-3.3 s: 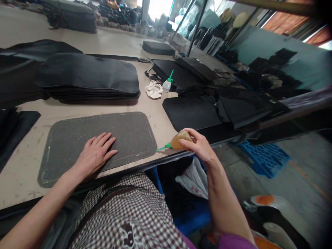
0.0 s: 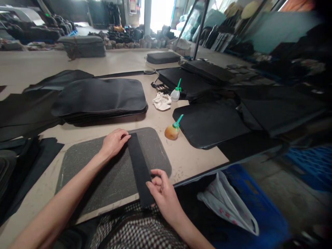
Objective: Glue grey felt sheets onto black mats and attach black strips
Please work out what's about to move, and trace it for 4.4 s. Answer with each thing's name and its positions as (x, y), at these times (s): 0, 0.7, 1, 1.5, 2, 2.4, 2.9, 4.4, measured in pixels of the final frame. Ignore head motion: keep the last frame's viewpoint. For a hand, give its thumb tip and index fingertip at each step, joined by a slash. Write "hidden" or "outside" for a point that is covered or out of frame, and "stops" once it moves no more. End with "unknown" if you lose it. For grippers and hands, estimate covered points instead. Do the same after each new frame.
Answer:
black fabric strip: (140, 168) (140, 157) (140, 155) (141, 156) (140, 154) (140, 155) stops
black fabric strip: hidden hidden hidden hidden hidden (27, 160) (4, 172) outside
left hand: (130, 136)/(128, 138) (131, 132)/(130, 131) (134, 135)/(133, 136) (136, 143)/(133, 138) (60, 155)/(70, 146) (39, 168)/(49, 166) (7, 169)/(15, 166) (49, 223)/(57, 197)
right hand: (148, 182)/(150, 175) (148, 176)/(150, 172) (148, 177)/(152, 173) (148, 181)/(146, 180) (155, 186)/(143, 182) (153, 184)/(142, 182) (151, 184)/(144, 184) (57, 238)/(60, 243)

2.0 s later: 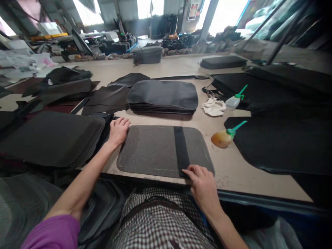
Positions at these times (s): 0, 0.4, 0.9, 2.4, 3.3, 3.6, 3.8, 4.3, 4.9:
black fabric strip: hidden (111, 126) (104, 129) (145, 186) (143, 144) (143, 143) (143, 142) (140, 145) (139, 147)
left hand: (128, 129)/(133, 125) (114, 133)/(118, 134) (105, 127)/(107, 127) (135, 160)/(136, 149) (146, 126)/(144, 128) (146, 125)/(144, 127) (146, 126)/(144, 127) (146, 127)/(146, 127) (146, 133)/(145, 130)
right hand: (195, 180)/(183, 172) (194, 178)/(183, 171) (195, 174)/(187, 172) (140, 169)/(133, 176) (141, 163)/(142, 156) (141, 161)/(141, 155) (140, 160)/(141, 154) (139, 161)/(142, 157) (141, 166)/(142, 162)

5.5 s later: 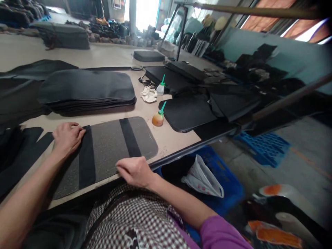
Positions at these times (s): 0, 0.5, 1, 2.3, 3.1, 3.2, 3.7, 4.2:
amber glue bottle with green nozzle: (158, 120) (158, 120) (157, 118) (148, 103) stops
black sheet with printed lettering: (189, 112) (189, 112) (189, 112) (186, 111) (188, 110) (192, 105) (172, 122) (162, 136)
left hand: (86, 130)/(82, 131) (83, 125)/(78, 121) (105, 134)/(103, 129) (110, 144)/(109, 140) (115, 145)/(114, 141) (118, 145)/(117, 140) (154, 128)/(154, 130) (151, 139)/(147, 135)
right hand: (118, 168)/(118, 167) (180, 133)/(179, 126) (156, 121)/(162, 113) (179, 122)/(181, 120) (190, 115)/(190, 117) (194, 113)/(191, 115) (159, 141)/(155, 140) (194, 127)/(198, 125)

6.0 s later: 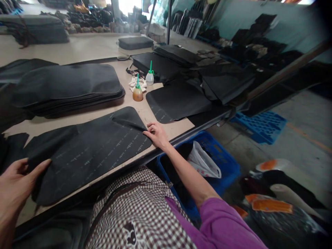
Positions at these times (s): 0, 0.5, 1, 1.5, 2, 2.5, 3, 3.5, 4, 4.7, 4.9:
black sheet with printed lettering: (91, 151) (91, 150) (99, 145) (95, 149) (95, 149) (95, 149) (92, 147) stops
right hand: (143, 132)/(149, 134) (143, 134)/(149, 135) (143, 134)/(149, 136) (143, 135)/(149, 135) (142, 135)/(149, 135) (142, 135)/(149, 135) (144, 134)/(138, 129) (130, 128)/(128, 124) (119, 124)/(122, 113) (125, 146)/(126, 131) (135, 125)/(136, 116)

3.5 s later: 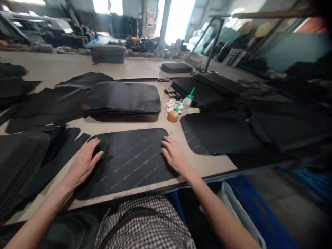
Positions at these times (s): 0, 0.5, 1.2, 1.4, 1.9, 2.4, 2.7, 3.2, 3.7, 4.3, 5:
black sheet with printed lettering: (130, 160) (130, 160) (130, 160) (130, 160) (132, 159) (132, 161) (132, 154) (128, 95) (126, 98) stops
plain black mat: hidden hidden outside outside outside outside outside outside outside outside (68, 177)
left hand: (101, 153)/(101, 141) (109, 149)/(107, 136) (119, 174)/(117, 157) (102, 157)/(100, 145) (102, 143)/(97, 137) (91, 154)/(91, 151) (84, 144)/(85, 138) (85, 86)/(79, 85) (11, 168)/outside outside unknown
right hand: (164, 150)/(161, 144) (152, 141)/(156, 131) (154, 168)/(158, 150) (167, 147)/(169, 137) (162, 137)/(161, 129) (169, 143)/(166, 139) (177, 139)/(173, 126) (158, 91)/(162, 87) (173, 153)/(171, 149) (175, 152)/(172, 148) (160, 157)/(156, 149)

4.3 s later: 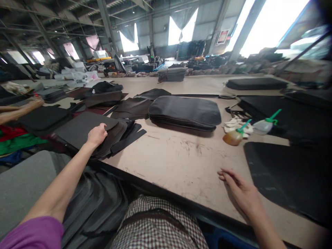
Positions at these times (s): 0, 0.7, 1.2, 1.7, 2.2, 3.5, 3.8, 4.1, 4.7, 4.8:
amber glue bottle with green nozzle: (233, 138) (233, 138) (233, 138) (233, 138) (236, 136) (143, 157) (148, 147) (153, 137) (221, 149) (226, 151)
plain black mat: (86, 129) (133, 150) (176, 169) (174, 162) (169, 161) stops
right hand: (225, 175)/(221, 171) (205, 168)/(202, 161) (220, 175)/(224, 168) (221, 162)/(233, 155) (232, 134)/(244, 133) (142, 162)/(141, 151) (147, 151)/(147, 141) (151, 140)/(152, 131) (215, 151)/(220, 142) (218, 152)/(225, 143)

